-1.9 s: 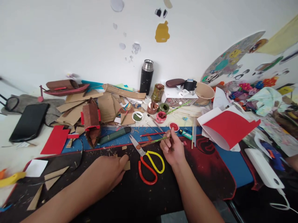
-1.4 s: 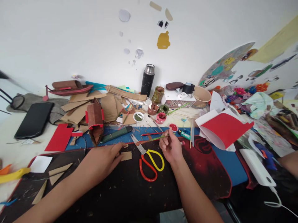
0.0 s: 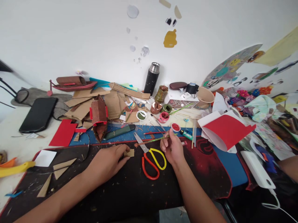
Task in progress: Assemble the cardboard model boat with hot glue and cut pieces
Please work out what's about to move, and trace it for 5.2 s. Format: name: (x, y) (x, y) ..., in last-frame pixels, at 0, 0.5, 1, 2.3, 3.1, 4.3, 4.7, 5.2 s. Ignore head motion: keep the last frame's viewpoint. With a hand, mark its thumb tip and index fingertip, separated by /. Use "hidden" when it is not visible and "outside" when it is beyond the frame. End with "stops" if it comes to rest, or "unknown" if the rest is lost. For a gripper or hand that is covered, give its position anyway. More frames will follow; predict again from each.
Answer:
thin green paintbrush: (156, 139) (155, 147) (154, 148) (155, 145) (156, 146) (156, 146) (155, 147) (153, 146)
right hand: (171, 127)/(166, 137) (167, 136)/(162, 146) (163, 137)/(159, 147) (166, 135)/(162, 144) (168, 135)/(164, 144) (168, 135)/(163, 145) (166, 136)/(162, 146) (163, 135)/(157, 146)

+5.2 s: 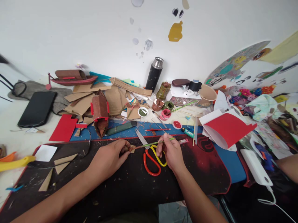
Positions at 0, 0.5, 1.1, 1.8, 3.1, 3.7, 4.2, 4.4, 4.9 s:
tiny cardboard piece: (129, 147) (129, 148) (129, 147) (130, 147) (133, 148) stops
left hand: (128, 151)/(127, 150) (128, 150)/(127, 150) (126, 151)/(126, 149) (127, 151)/(125, 150) (127, 150)/(130, 145) (129, 145)/(136, 149) (130, 147)/(136, 150) stops
right hand: (166, 132)/(159, 142) (168, 132)/(163, 142) (168, 132)/(163, 141) (167, 131)/(162, 141) (169, 133)/(164, 142) (171, 132)/(166, 142) stops

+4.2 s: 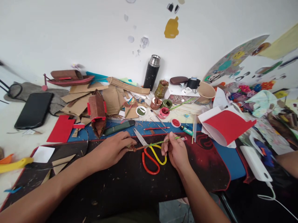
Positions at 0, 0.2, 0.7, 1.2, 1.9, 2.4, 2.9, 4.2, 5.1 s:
left hand: (128, 146)/(135, 149) (129, 146)/(134, 151) (129, 146)/(133, 150) (128, 146)/(132, 148) (127, 146)/(130, 147) (127, 146)/(130, 147) (127, 146)/(129, 147) (127, 146)/(128, 147) (139, 127)/(139, 128)

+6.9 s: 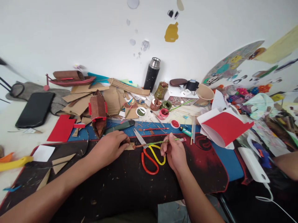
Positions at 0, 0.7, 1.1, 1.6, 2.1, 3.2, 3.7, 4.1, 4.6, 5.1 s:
right hand: (170, 132)/(164, 142) (171, 132)/(165, 141) (169, 132)/(164, 141) (170, 132)/(164, 141) (169, 132)/(164, 142) (169, 132)/(164, 142) (163, 133)/(159, 143) (167, 132)/(163, 142) stops

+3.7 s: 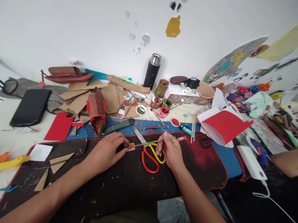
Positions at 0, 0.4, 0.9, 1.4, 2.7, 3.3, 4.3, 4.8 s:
right hand: (164, 131)/(160, 141) (168, 131)/(163, 140) (167, 130)/(162, 140) (167, 132)/(162, 141) stops

